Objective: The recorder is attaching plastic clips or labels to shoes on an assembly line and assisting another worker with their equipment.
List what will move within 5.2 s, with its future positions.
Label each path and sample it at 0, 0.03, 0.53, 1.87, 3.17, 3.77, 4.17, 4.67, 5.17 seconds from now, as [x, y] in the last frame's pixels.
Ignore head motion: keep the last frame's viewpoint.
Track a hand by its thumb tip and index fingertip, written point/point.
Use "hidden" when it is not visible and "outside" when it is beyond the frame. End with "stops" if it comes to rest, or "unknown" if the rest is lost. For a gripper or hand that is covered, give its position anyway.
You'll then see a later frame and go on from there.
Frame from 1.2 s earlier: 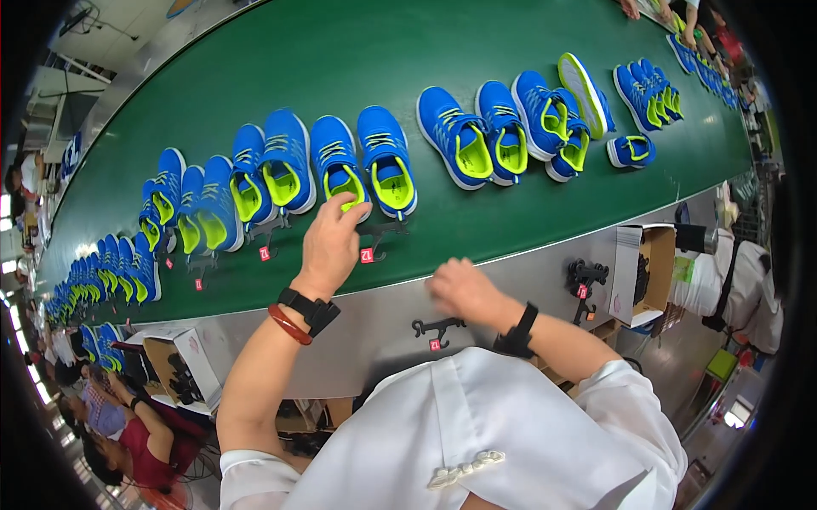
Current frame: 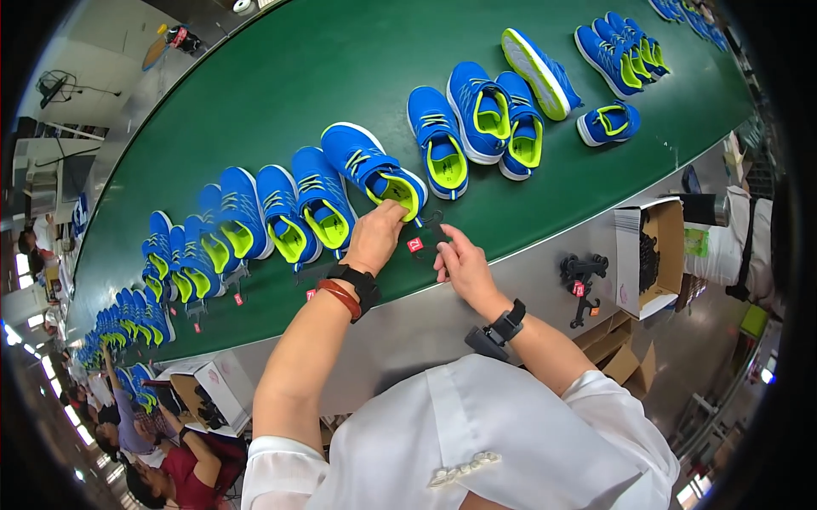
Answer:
blue sneaker with lime lining: [438, 140] [438, 140] [438, 140] [407, 158] [386, 171] stops
black shoe hanger with red tag: [430, 238] [429, 239] [421, 247] [412, 239] [412, 239] [412, 239] [412, 239] hidden hidden
bunch of black shoe hangers: [581, 270] [581, 270] [581, 270] [581, 270] [596, 246] [588, 256] [582, 256] [549, 274] [554, 277]
black shoe hanger with orange tag: [583, 309] [583, 309] [583, 309] [583, 309] [583, 309] [583, 309] [579, 271] [616, 231] [637, 244]
left hand: [401, 222]/[405, 214] [400, 222]/[404, 214] [417, 239]/[428, 216] [387, 247]/[412, 217] [461, 251]/[479, 236] [575, 255]/[586, 228] [566, 266]/[571, 249] [532, 280]/[538, 262] [530, 275]/[541, 253]
right hand: [440, 247]/[437, 229] [439, 248]/[436, 231] [434, 229]/[432, 238] [446, 210]/[430, 194] [606, 246]/[602, 237] [600, 260]/[601, 238] [604, 283]/[608, 272] [610, 251]/[617, 251] [569, 268]/[572, 262]

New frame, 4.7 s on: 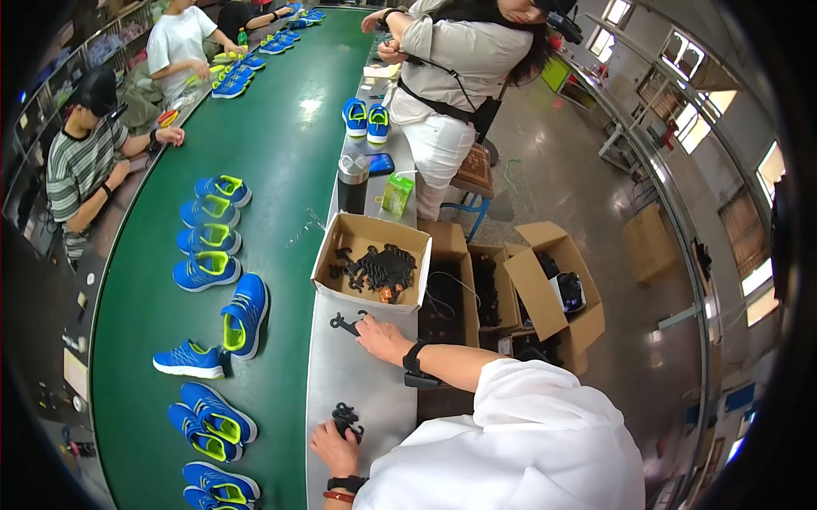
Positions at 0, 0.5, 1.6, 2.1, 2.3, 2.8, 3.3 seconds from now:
bunch of black shoe hangers: [346, 421] [345, 424] [337, 439] [343, 432] [343, 432] [343, 432] hidden
left hand: [348, 432]/[333, 423] [339, 436]/[325, 419] [309, 455]/[306, 444] [296, 465]/[288, 449] [282, 458]/[276, 437] [328, 397]/[333, 370] [417, 245]/[432, 228]
right hand: [360, 341]/[364, 333] [347, 404]/[342, 399] [340, 427]/[336, 426] [346, 409]/[329, 406] [387, 352]/[374, 345] [467, 188]/[474, 168] [443, 137]/[441, 123]

